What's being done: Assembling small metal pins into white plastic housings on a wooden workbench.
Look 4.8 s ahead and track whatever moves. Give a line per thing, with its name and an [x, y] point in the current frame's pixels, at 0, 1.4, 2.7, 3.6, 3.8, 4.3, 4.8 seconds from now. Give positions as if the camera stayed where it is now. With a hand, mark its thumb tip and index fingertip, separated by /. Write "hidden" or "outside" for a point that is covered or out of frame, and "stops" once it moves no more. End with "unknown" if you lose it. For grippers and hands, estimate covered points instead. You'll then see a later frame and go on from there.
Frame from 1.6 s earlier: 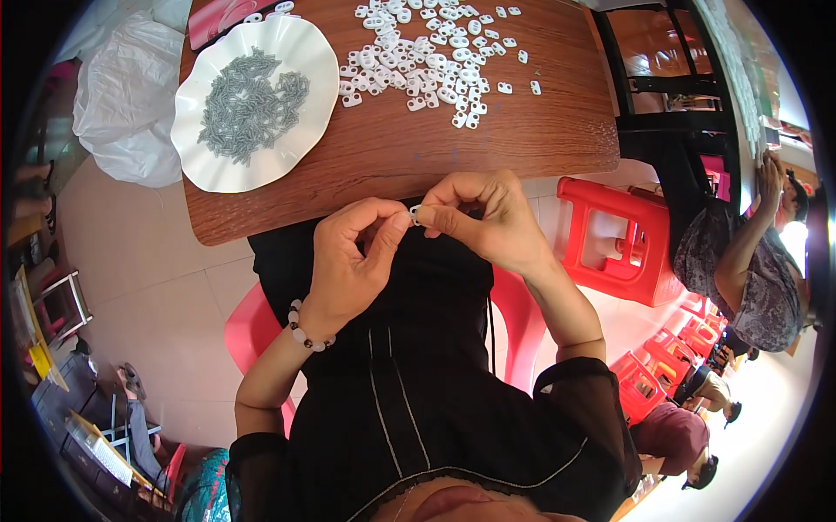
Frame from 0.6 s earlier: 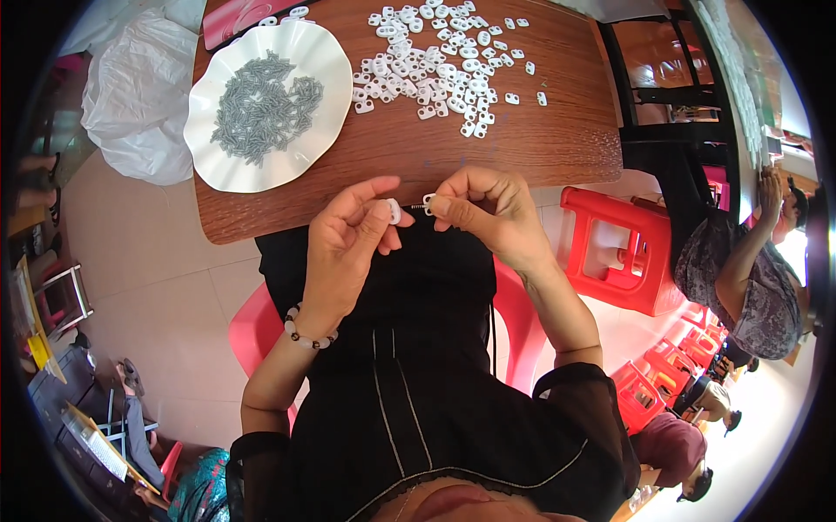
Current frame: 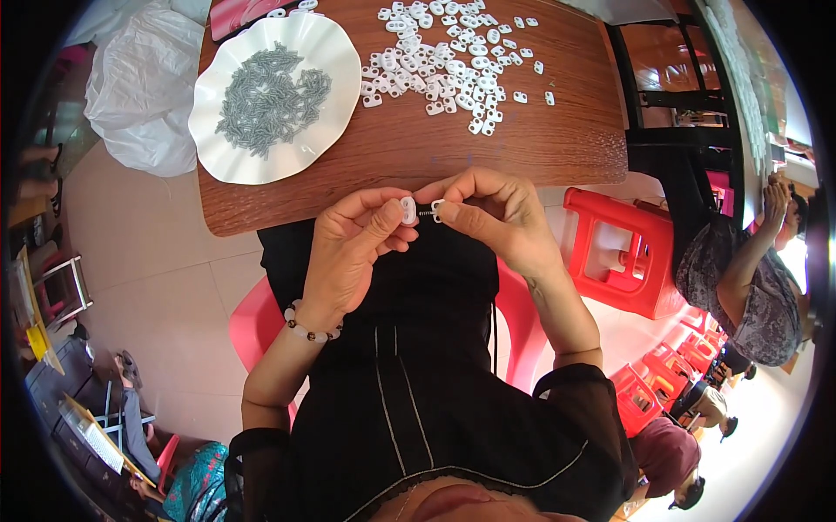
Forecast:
white two-hole plastic insert: [438, 210] [433, 210] [439, 193] [409, 161] stops
white oval plastic housing: [408, 210] [408, 209] [409, 209] [371, 178] [362, 170] [366, 173] hidden
small metal spring: [426, 213] [422, 212] [424, 193] [395, 159] hidden hidden hidden
left hand: [393, 205]/[409, 197] [396, 208]/[407, 197] [395, 201]/[410, 195] [373, 155]/[392, 157] [382, 157]/[396, 158] [389, 161]/[402, 157] [387, 160]/[404, 160]
right hand: [446, 211]/[446, 211] [439, 210]/[445, 215] [448, 191]/[447, 197] [420, 161]/[416, 163] stops

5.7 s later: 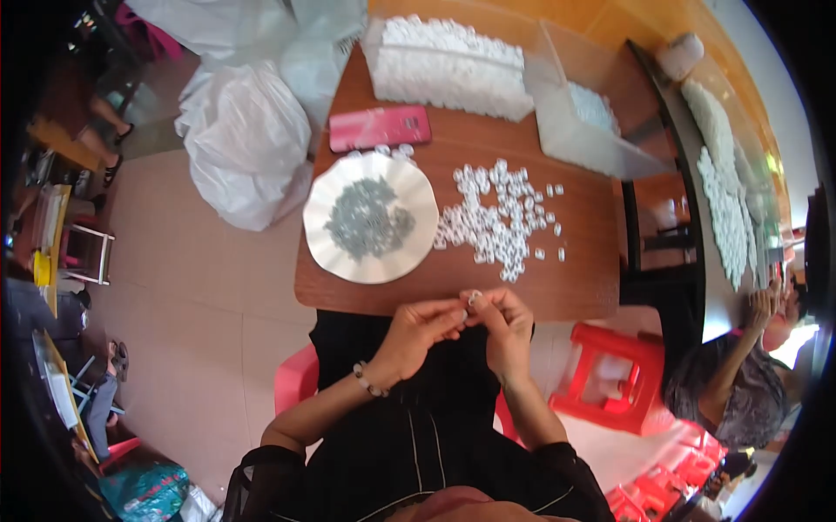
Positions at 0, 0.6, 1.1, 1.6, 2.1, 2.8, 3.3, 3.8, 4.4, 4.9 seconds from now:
white two-hole plastic insert: [474, 301] [490, 303] [493, 314] [490, 327] [491, 323] [488, 322] [485, 322] [483, 322] [492, 335] [493, 334]
white oval plastic housing: hidden hidden [469, 313] [470, 314] [471, 312] [471, 312] [471, 314] [474, 319] [486, 327] [488, 327]
left hand: [457, 314]/[466, 306] [473, 319]/[481, 318] [461, 309]/[469, 316] [461, 308]/[468, 314] [460, 304]/[470, 312] [460, 308]/[467, 317] [462, 312]/[467, 318] [466, 317]/[470, 319] [478, 323]/[481, 327] [477, 326]/[485, 327]
right hand: [481, 299]/[475, 301] [496, 304]/[490, 305] [498, 316]/[495, 319] [493, 326]/[495, 332] [495, 324]/[496, 330] [493, 324]/[493, 328] [490, 324]/[490, 328] [486, 327]/[486, 327] [492, 340]/[476, 310] [495, 339]/[476, 310]

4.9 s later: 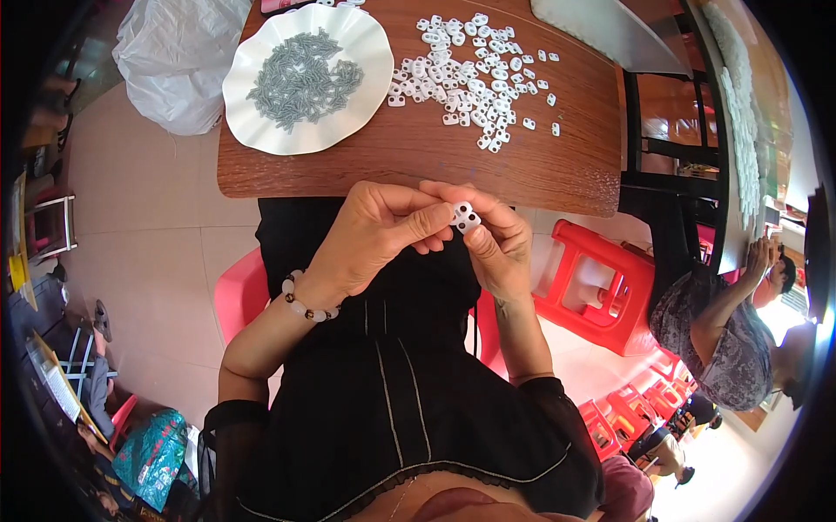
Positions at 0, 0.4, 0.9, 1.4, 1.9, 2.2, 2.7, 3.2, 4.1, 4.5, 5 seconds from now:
white two-hole plastic insert: [469, 223] [467, 223] [466, 226] [466, 227] [466, 228] [466, 227] [463, 228] [462, 217] [460, 200] [455, 199] [440, 205]
white oval plastic housing: [461, 213] [460, 213] [459, 216] [461, 218] [461, 219] [461, 219] [459, 222] [461, 218] [458, 197] [452, 196] [439, 201]
left hand: [446, 211]/[458, 214] [445, 211]/[458, 211] [444, 215]/[458, 214] [451, 218]/[459, 215] [454, 218]/[458, 225] [452, 217]/[460, 222] [453, 219]/[462, 218] [451, 219]/[456, 228] [446, 197]/[455, 202] [440, 195]/[449, 205] [422, 195]/[434, 211]
right hand: [471, 230]/[445, 189] [470, 229]/[442, 194] [466, 232]/[442, 199] [462, 235]/[441, 197] [463, 237]/[440, 199] [461, 235]/[439, 201] [459, 235]/[438, 204] [458, 224]/[440, 202] [466, 202]/[437, 178] [460, 203]/[433, 177] [448, 205]/[424, 183]

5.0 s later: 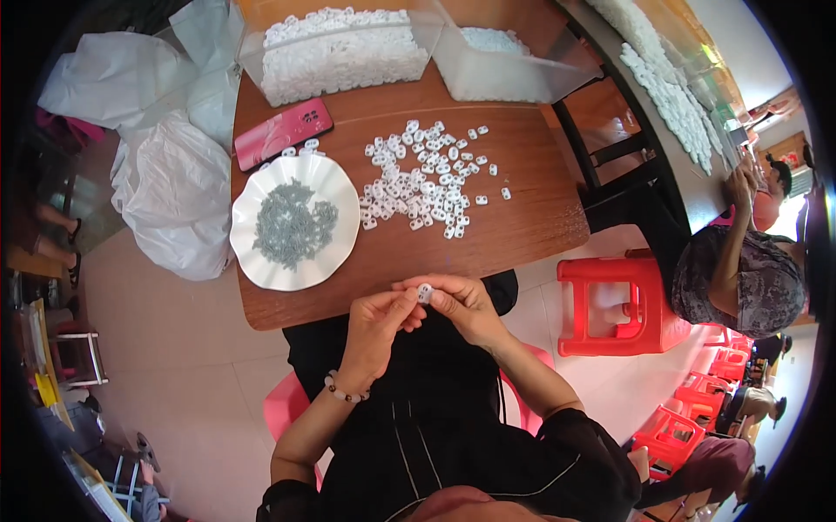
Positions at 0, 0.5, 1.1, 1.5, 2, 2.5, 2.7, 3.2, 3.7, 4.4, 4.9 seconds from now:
white two-hole plastic insert: [426, 295] [524, 47] hidden hidden hidden hidden hidden hidden hidden hidden hidden
white oval plastic housing: [425, 292] [524, 46] hidden hidden hidden hidden hidden hidden hidden hidden hidden
white oval plastic housing: hidden hidden hidden hidden [423, 191] [415, 205] [404, 237] [399, 243] stops
white two-hole plastic insert: hidden hidden hidden hidden hidden hidden hidden hidden [422, 222] [411, 282] hidden
left hand: [409, 292]/[424, 302] [408, 291]/[424, 302] [407, 290]/[421, 303] [406, 289]/[421, 303] [402, 287]/[418, 300] [388, 277]/[395, 265] [388, 276]/[397, 267] [389, 280]/[399, 272] [391, 278]/[401, 272] [411, 284]/[411, 284] [405, 283]/[419, 287]
right hand: [432, 293]/[409, 282] [518, 53]/[515, 39] [448, 176]/[443, 170] [442, 193]/[428, 180] [434, 192]/[421, 180] [421, 213]/[415, 202] [411, 237]/[406, 225] [428, 229]/[423, 216] [426, 222]/[426, 216] [422, 274]/[411, 268] [421, 289]/[415, 276]

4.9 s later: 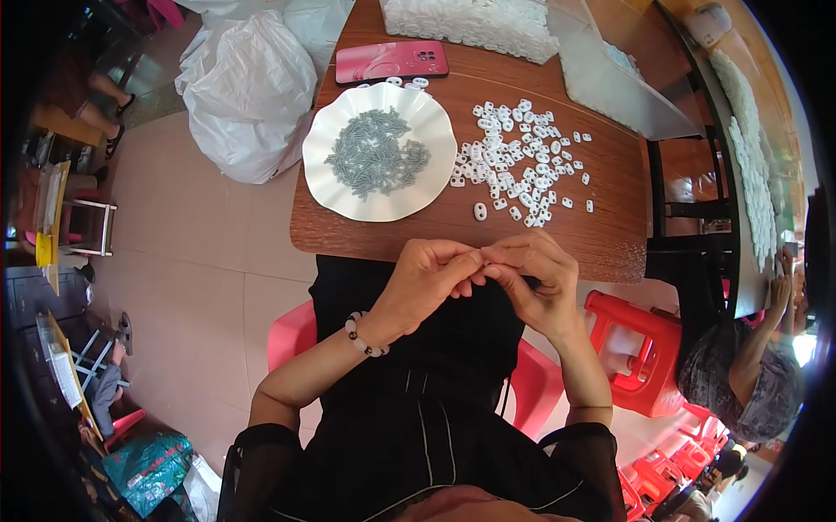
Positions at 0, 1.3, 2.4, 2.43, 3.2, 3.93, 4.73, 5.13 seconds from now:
small metal spring: hidden hidden hidden hidden hidden [416, 183] [447, 216] [451, 229]
left hand: [479, 255]/[488, 263] [394, 128]/[391, 133] [399, 136]/[400, 140] [398, 137]/[399, 142] [382, 140]/[390, 159] [413, 180]/[411, 189] [446, 221]/[440, 217] [441, 217]/[442, 241]
right hand: [493, 267]/[494, 252] [457, 152]/[449, 150] [409, 131]/[412, 140] [409, 131]/[412, 140] [401, 145]/[401, 142] [425, 177]/[430, 181] [451, 206]/[458, 223] [454, 221]/[462, 222]

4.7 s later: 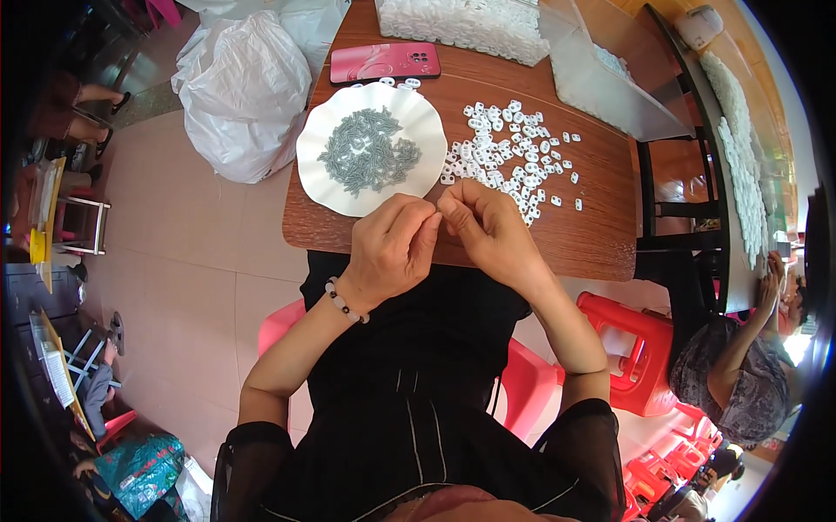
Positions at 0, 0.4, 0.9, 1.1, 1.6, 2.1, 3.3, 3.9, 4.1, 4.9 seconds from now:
small metal spring: [438, 211] [442, 225] [447, 240] hidden hidden hidden [471, 262] stops
left hand: [437, 217]/[431, 212] [432, 212]/[433, 236] [441, 234]/[441, 263] [439, 235]/[438, 263] [457, 257]/[454, 281] [455, 260]/[461, 271] [464, 257]/[466, 262] [467, 259]/[470, 263] [467, 262]/[470, 265] [468, 266]/[467, 270]
right hand: [442, 202]/[448, 219] [445, 217]/[452, 218] [461, 191]/[468, 190] [468, 188]/[474, 185] [468, 264]/[471, 259] [474, 267]/[474, 263] [491, 261]/[485, 256] [485, 269]/[483, 273] [491, 266]/[491, 272] [485, 270]/[484, 275]

